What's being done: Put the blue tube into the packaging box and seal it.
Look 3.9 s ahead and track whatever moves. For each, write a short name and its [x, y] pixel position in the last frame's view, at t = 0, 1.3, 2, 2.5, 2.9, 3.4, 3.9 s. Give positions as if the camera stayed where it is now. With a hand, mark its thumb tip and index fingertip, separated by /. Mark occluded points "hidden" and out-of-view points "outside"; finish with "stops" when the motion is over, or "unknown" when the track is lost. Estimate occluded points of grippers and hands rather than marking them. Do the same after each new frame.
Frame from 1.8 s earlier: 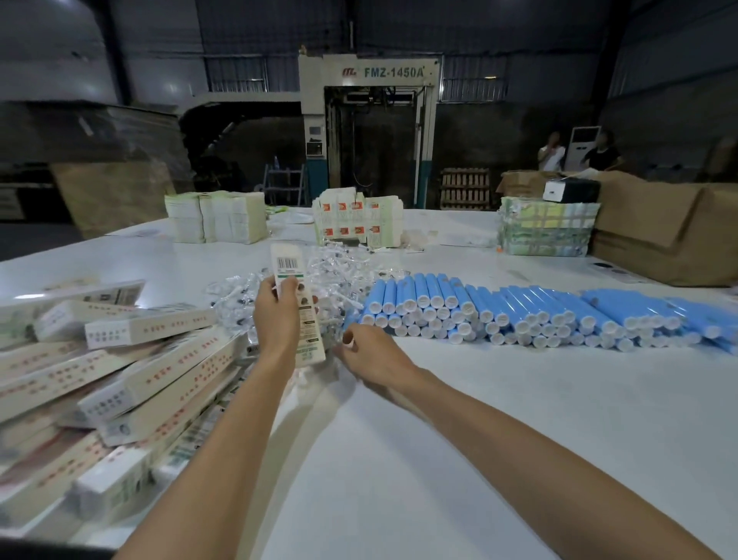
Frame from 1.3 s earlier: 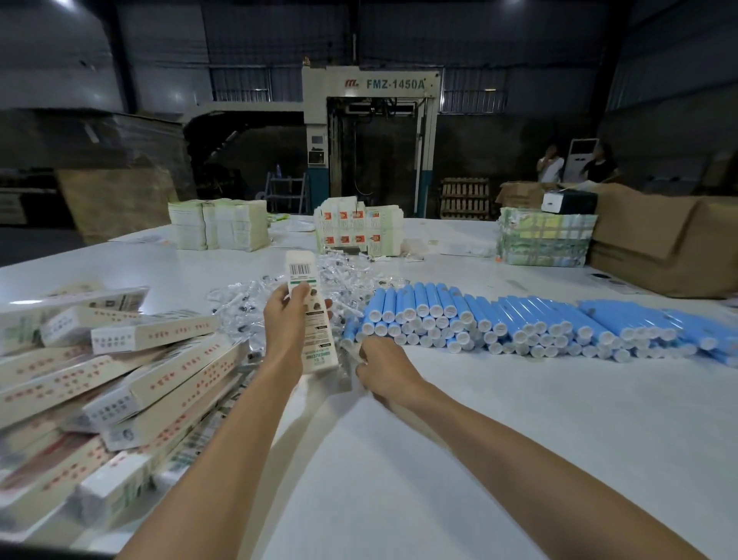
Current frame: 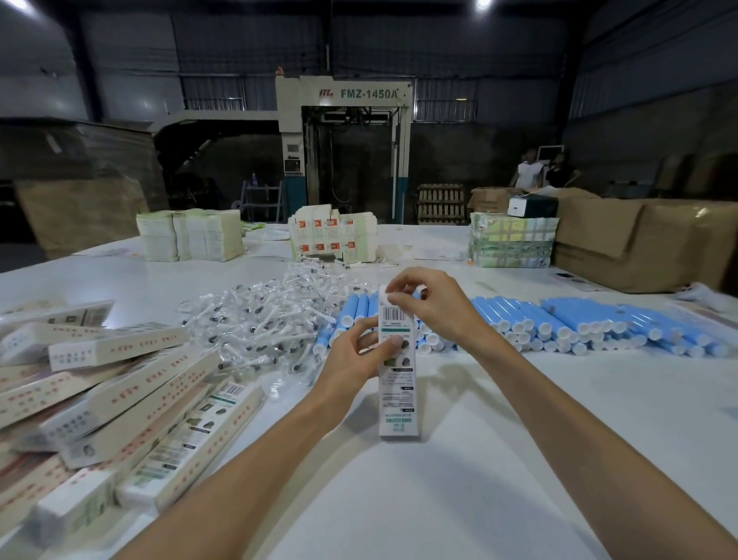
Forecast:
white and pink packaging box: [398, 364] [412, 362] [409, 374] [409, 373] [408, 375] stops
left hand: [399, 337]/[392, 321] [408, 333]/[398, 302] [409, 340]/[401, 310] [415, 338]/[404, 307] [414, 342]/[399, 295] [414, 343]/[403, 307] [413, 343]/[400, 311]
right hand: [390, 295]/[388, 296] [422, 303]/[421, 301] [424, 299]/[421, 302] [423, 304]/[416, 307] [422, 308]/[416, 311] [418, 307]/[412, 316] [412, 316]/[407, 315]

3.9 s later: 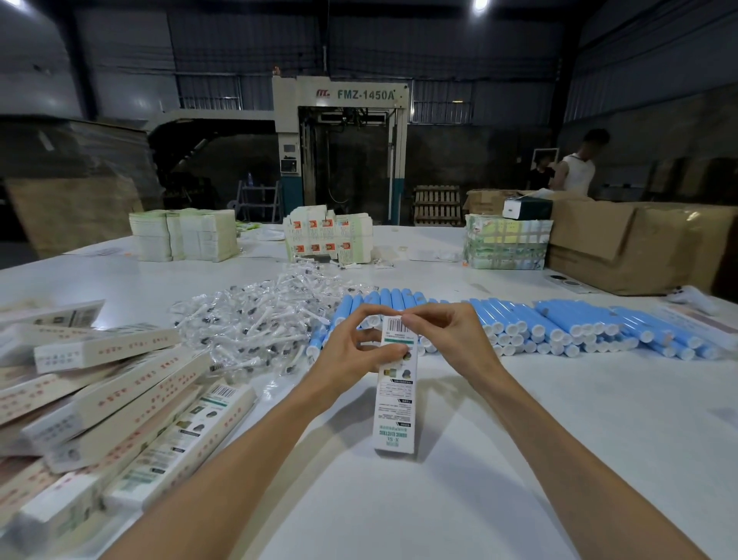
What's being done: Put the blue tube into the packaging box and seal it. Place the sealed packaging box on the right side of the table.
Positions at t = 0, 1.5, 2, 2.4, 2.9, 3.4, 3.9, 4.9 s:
white and pink packaging box: [397, 382] [454, 368] outside outside outside outside hidden hidden
white and pink packaging box: [182, 442] [182, 442] [182, 442] [182, 442] [182, 442] [182, 442] [154, 459] [287, 379]
left hand: [405, 345]/[393, 312] [383, 324]/[381, 316] [410, 377]/[427, 371] [406, 377]/[425, 377] [408, 375]/[424, 377] [383, 362]/[396, 363] [262, 396]/[223, 378] [327, 356]/[302, 328]
right hand: [405, 318]/[400, 316] [439, 343]/[428, 334] outside outside [620, 363]/[615, 365] [406, 352]/[413, 372] [397, 360]/[412, 382] [425, 314]/[423, 324]

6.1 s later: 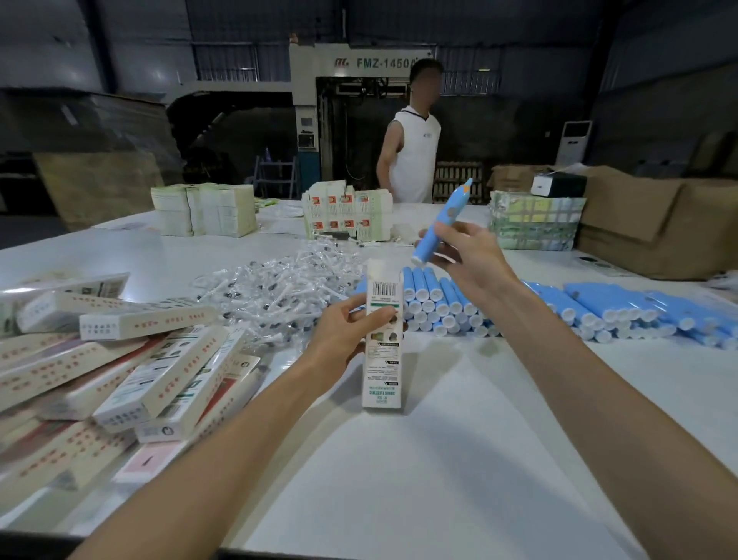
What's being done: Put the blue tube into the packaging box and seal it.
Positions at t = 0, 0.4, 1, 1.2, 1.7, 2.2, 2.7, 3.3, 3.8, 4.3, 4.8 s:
white and pink packaging box: [384, 341] [383, 344] [370, 335] [320, 317] [278, 307] [327, 301] [390, 343] [395, 344] stops
blue tube: [443, 223] [416, 240] hidden hidden hidden hidden hidden hidden hidden hidden hidden
small white part in clear wrapper: hidden hidden hidden hidden [318, 325] [390, 316] [427, 249] [397, 256] [395, 265] hidden hidden
left hand: [391, 316]/[385, 297] [393, 317]/[388, 300] [378, 305]/[378, 295] [320, 284]/[319, 279] [270, 274]/[268, 272] [316, 278]/[315, 266] [396, 317]/[385, 295] [402, 318]/[391, 292] [405, 314]/[392, 290] [407, 311]/[395, 284] [404, 315]/[388, 273]
right hand: [437, 225]/[435, 229] [403, 245]/[437, 199] [387, 270]/[385, 265] [382, 295]/[373, 294] [328, 343]/[323, 338] [401, 317]/[397, 321] [426, 260]/[452, 207] [393, 259]/[381, 239] [395, 264]/[392, 257] [393, 271]/[390, 281] [408, 305]/[407, 277]

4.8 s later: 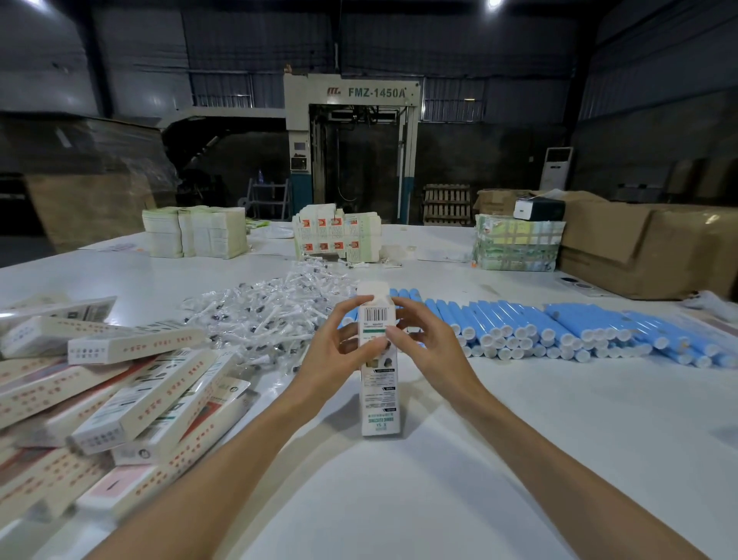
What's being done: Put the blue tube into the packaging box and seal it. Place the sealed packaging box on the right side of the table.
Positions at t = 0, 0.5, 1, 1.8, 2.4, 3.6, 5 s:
white and pink packaging box: [379, 367] [384, 376] [387, 391] [387, 393] [388, 396] [395, 375] outside
left hand: [386, 337]/[371, 297] [389, 341]/[383, 308] [398, 353]/[392, 312] [401, 360]/[383, 310] [403, 358]/[391, 313] [388, 340]/[363, 316] [398, 386]/[415, 375]
right hand: [390, 327]/[389, 300] [394, 326]/[392, 316] [413, 312]/[409, 310] [408, 314]/[405, 318] [407, 318]/[403, 322] [401, 328]/[372, 338] outside

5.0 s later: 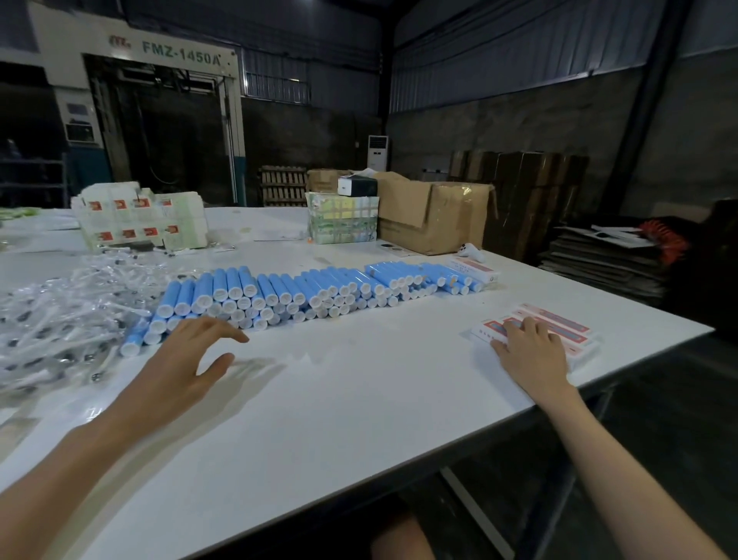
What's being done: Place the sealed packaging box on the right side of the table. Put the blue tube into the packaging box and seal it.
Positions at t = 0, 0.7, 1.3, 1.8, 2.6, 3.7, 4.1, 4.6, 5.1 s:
white and pink packaging box: outside outside outside outside [165, 319] [163, 333] [174, 334] [176, 347] [145, 340]
blue tube: hidden hidden hidden hidden hidden [249, 282] [250, 222] [214, 235] hidden
left hand: [228, 361]/[244, 345] [215, 350]/[221, 343] outside outside [193, 285]/[160, 287] [176, 300]/[166, 293] [189, 305]/[182, 299] [199, 308]/[194, 302] [161, 301]/[156, 301]
right hand: [497, 337]/[509, 325] [256, 309]/[272, 329] [203, 342]/[223, 362] [204, 343]/[221, 363] [204, 340]/[216, 360] [252, 273]/[252, 276] [246, 221]/[246, 228] [206, 234]/[224, 192] [189, 267]/[186, 260]

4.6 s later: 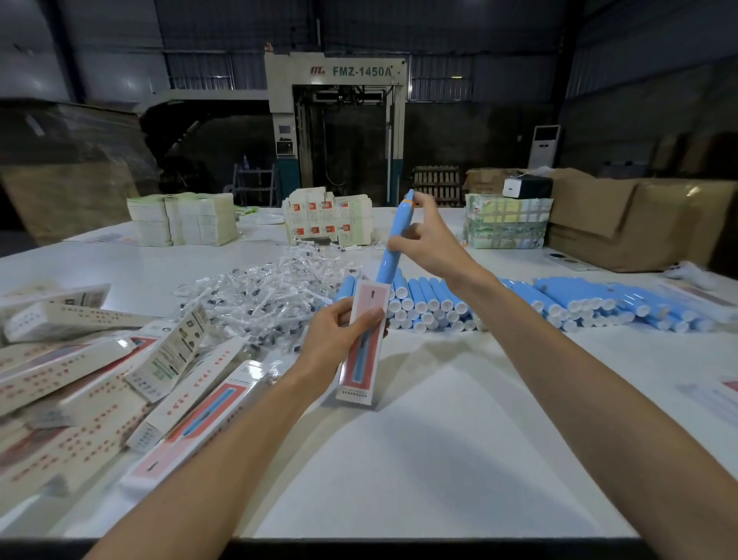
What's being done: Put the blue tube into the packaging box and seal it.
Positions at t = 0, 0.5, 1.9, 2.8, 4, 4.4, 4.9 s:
white and pink packaging box: [363, 342] [338, 329] [367, 336] [367, 334] [378, 356] stops
left hand: [381, 308]/[374, 301] [349, 296]/[344, 295] [375, 308]/[364, 294] [375, 304]/[364, 292] [386, 310]/[372, 286] [397, 314]/[384, 287] [396, 313]/[383, 286]
right hand: [390, 239]/[408, 199] [373, 268]/[369, 260] [419, 241]/[433, 213] [393, 281]/[389, 264] [391, 303]/[386, 300] [410, 290]/[406, 284] [408, 277]/[403, 290]

